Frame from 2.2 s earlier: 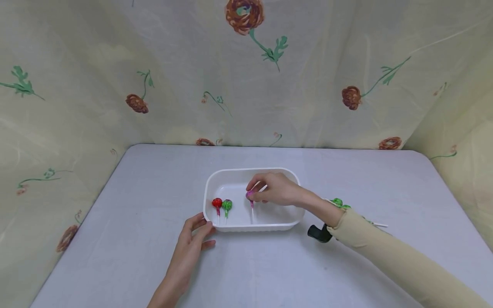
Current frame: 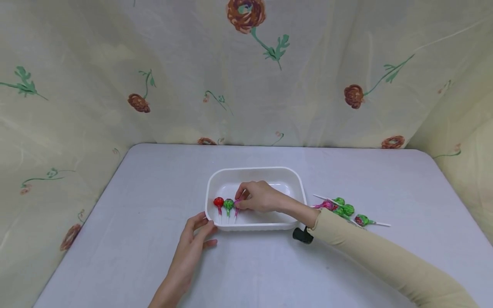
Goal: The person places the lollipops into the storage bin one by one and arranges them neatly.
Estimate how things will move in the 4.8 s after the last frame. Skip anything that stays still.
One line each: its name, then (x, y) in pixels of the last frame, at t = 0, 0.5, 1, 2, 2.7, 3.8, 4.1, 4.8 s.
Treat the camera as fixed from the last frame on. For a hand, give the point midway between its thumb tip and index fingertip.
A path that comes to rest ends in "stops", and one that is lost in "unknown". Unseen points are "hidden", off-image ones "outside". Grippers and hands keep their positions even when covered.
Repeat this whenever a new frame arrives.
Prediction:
right hand: (243, 201) (244, 200) (247, 198) (262, 191) (283, 186) (313, 183) (322, 181) (335, 186)

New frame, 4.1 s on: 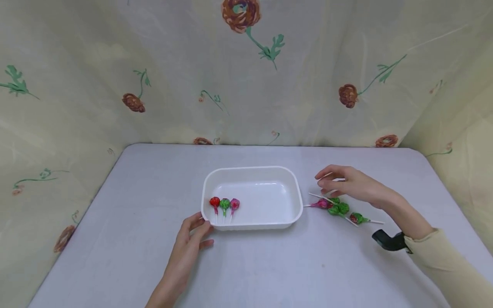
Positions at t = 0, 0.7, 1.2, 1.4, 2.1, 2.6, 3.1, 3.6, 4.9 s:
green lollipop: (335, 200) (335, 200) (337, 197) (336, 197) (336, 198) (336, 199) (337, 200) (336, 198) (306, 176)
right hand: (318, 180) (330, 185) (334, 188) (336, 185) (333, 189) (333, 197) (333, 199) (331, 197) (306, 172)

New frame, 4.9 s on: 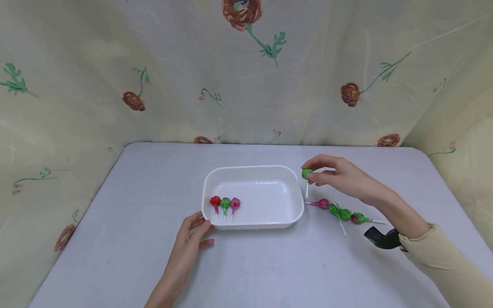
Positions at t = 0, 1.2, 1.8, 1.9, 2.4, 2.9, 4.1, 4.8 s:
green lollipop: (307, 175) (267, 191) (257, 198) (256, 199) (251, 201) (247, 203) (244, 204) (244, 206)
right hand: (308, 172) (269, 188) (262, 194) (260, 195) (255, 198) (251, 200) stops

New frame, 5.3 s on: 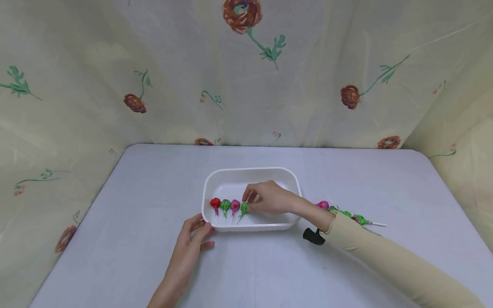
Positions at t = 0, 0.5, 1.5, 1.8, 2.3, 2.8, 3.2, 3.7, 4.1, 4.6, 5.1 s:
pink lollipop: (323, 205) (323, 205) (323, 205) (323, 205) (323, 205) (319, 204) (320, 204) (320, 204) (320, 196) (319, 185) (314, 176)
right hand: (253, 202) (258, 198) (287, 186) (296, 184) (308, 186) (315, 198) (317, 202) (318, 202) (319, 194) (318, 184) (313, 173)

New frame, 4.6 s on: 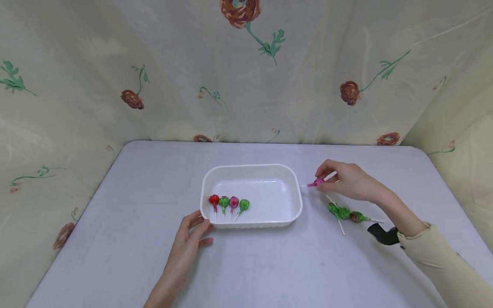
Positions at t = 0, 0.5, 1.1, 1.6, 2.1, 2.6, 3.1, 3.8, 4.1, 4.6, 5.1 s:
pink lollipop: (318, 182) (313, 173) (297, 175) (277, 185) (266, 193) (257, 199) (255, 202) stops
right hand: (317, 181) (312, 170) (298, 171) (280, 179) (269, 188) (262, 194) (260, 196) (258, 196) (255, 194) (250, 201) (249, 198)

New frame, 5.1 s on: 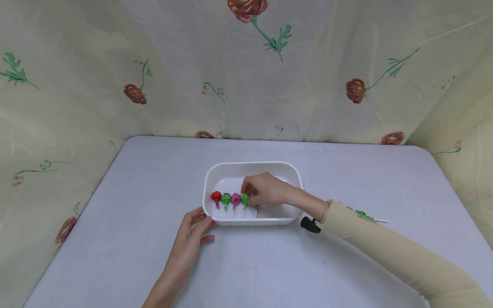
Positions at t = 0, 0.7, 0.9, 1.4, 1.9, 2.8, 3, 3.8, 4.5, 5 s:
right hand: (252, 196) (253, 191) (256, 189) (270, 176) (292, 172) (326, 182) (336, 188) (357, 212) (354, 213) (353, 202)

